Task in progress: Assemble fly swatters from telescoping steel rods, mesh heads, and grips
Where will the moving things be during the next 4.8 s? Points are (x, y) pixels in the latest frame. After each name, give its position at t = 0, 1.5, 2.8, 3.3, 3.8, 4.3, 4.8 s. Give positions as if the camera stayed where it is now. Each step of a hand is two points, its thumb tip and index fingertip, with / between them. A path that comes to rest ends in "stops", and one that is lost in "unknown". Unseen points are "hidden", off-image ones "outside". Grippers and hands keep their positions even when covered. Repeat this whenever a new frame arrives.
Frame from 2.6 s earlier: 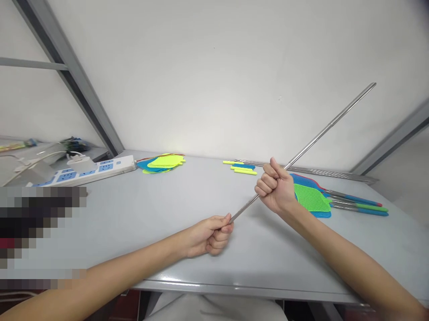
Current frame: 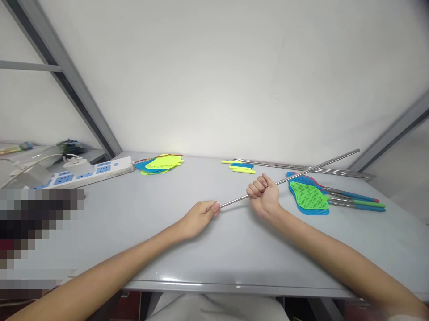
left hand: (220, 204)/(213, 218) (223, 207)/(212, 222) (222, 203)/(219, 206) (223, 205)/(218, 212) (220, 209)/(215, 217) stops
right hand: (263, 174)/(266, 188) (258, 180)/(261, 194) (261, 181)/(267, 186) (260, 182)/(266, 186) stops

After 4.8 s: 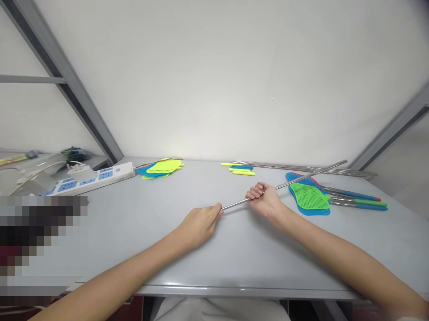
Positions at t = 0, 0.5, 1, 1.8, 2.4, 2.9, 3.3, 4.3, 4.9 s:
left hand: (222, 214)/(218, 220) (222, 212)/(217, 219) (222, 214)/(218, 222) (225, 217)/(219, 229) (226, 218)/(220, 230) (227, 218)/(221, 231) (227, 218)/(222, 230) (224, 210)/(224, 213) (224, 207)/(222, 215)
right hand: (256, 185)/(263, 191) (255, 187)/(262, 191) (255, 187)/(262, 192) (259, 187)/(262, 197) (257, 188)/(260, 200) (255, 190)/(258, 202) (253, 192)/(258, 202) (252, 191)/(258, 195) (256, 187)/(262, 191)

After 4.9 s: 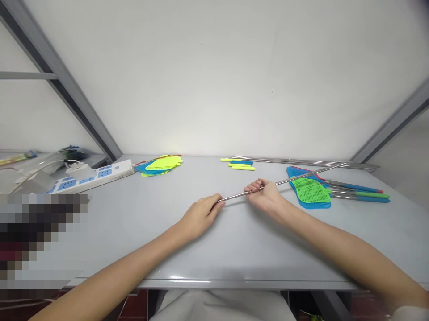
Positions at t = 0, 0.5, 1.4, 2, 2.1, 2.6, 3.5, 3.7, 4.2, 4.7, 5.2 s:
telescoping steel rod: (275, 185) (275, 183) (290, 182) (295, 184) (296, 184) (295, 186) (282, 172) (280, 168) (280, 151) (281, 157) (275, 161)
left hand: (223, 202)/(222, 210) (224, 204)/(216, 216) (227, 210)/(220, 225) (229, 212)/(222, 228) (230, 212)/(223, 227) (231, 212)/(224, 228) (233, 217)/(227, 231) (234, 218)/(229, 232) (236, 218)/(227, 232) (235, 221)/(226, 235) (237, 226)/(227, 242)
right hand: (256, 182)/(262, 185) (257, 180)/(264, 185) (264, 178)/(266, 193) (263, 181)/(264, 198) (263, 181)/(264, 198) (260, 184)/(261, 201) (254, 177)/(256, 191) (251, 176)/(254, 190) (269, 147)/(269, 159) (270, 148)/(276, 166) (266, 149)/(271, 166)

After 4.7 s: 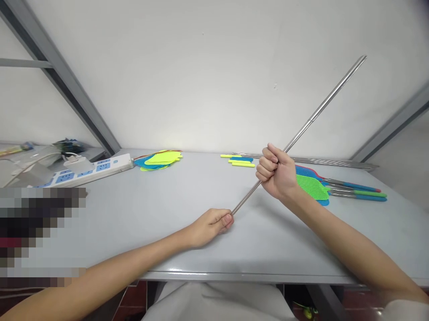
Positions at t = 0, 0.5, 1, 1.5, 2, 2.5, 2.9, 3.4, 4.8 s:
telescoping steel rod: (282, 153) (277, 158) (277, 162) (285, 165) (282, 166) (263, 155) (255, 146) (209, 183) (212, 221)
left hand: (234, 216)/(225, 229) (237, 221)/(226, 237) (235, 220)/(228, 240) (231, 211)/(231, 222) (227, 204)/(230, 209) (204, 184)/(205, 185) (191, 169)/(184, 153) (199, 171)/(213, 171) (225, 203)/(214, 223)
right hand: (272, 144)/(277, 162) (268, 145)/(272, 162) (294, 127)/(285, 136) (333, 115)/(336, 123) (331, 118)/(332, 131) (301, 130)/(296, 131) (284, 132)/(272, 140) (229, 203)/(215, 203) (265, 148)/(274, 156)

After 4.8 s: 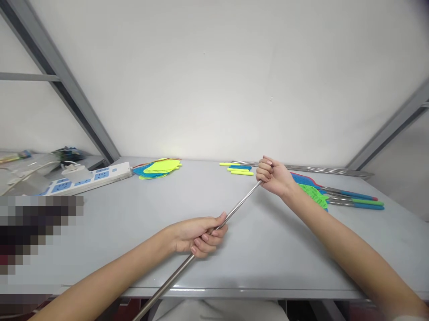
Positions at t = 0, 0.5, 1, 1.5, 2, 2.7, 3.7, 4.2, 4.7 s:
telescoping steel rod: (211, 232) (218, 245) (219, 249) (219, 253) (217, 246) (199, 200) (195, 255) (194, 250) (204, 241)
left hand: (224, 213)/(214, 234) (227, 222)/(218, 244) (228, 227)/(217, 250) (228, 232)/(214, 254) (228, 226)/(224, 247) (205, 205)/(194, 209) (210, 260)/(198, 263) (209, 257)/(198, 256) (222, 253)/(216, 251)
right hand: (264, 158)/(273, 165) (260, 166)/(267, 175) (262, 165)/(267, 177) (263, 166)/(268, 179) (266, 161)/(270, 174) (263, 197)/(252, 205) (241, 260)/(255, 268) (241, 259)/(253, 265) (236, 251)/(244, 261)

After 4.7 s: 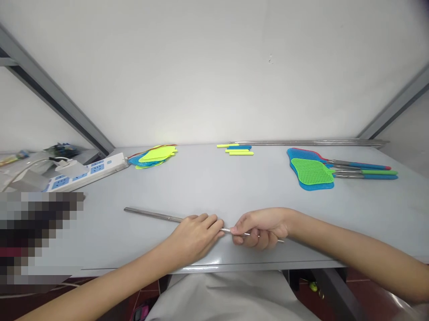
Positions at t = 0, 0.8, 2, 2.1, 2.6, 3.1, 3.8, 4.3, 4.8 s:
telescoping steel rod: (202, 225) (200, 204) (199, 213) (200, 215) (202, 214) (201, 214) (199, 209) stops
left hand: (222, 234)/(216, 232) (225, 208)/(212, 212) (226, 217)/(209, 225) (226, 217)/(210, 225) (230, 220)/(209, 228) (228, 218)/(211, 228) (228, 214)/(208, 222) (223, 210)/(207, 220) (224, 214)/(210, 221)
right hand: (234, 233)/(243, 241) (242, 207)/(244, 215) (238, 220)/(244, 225) (238, 220)/(244, 225) (235, 223)/(244, 229) (235, 222)/(244, 229) (236, 217)/(240, 228) (237, 210)/(248, 218) (235, 213)/(245, 221)

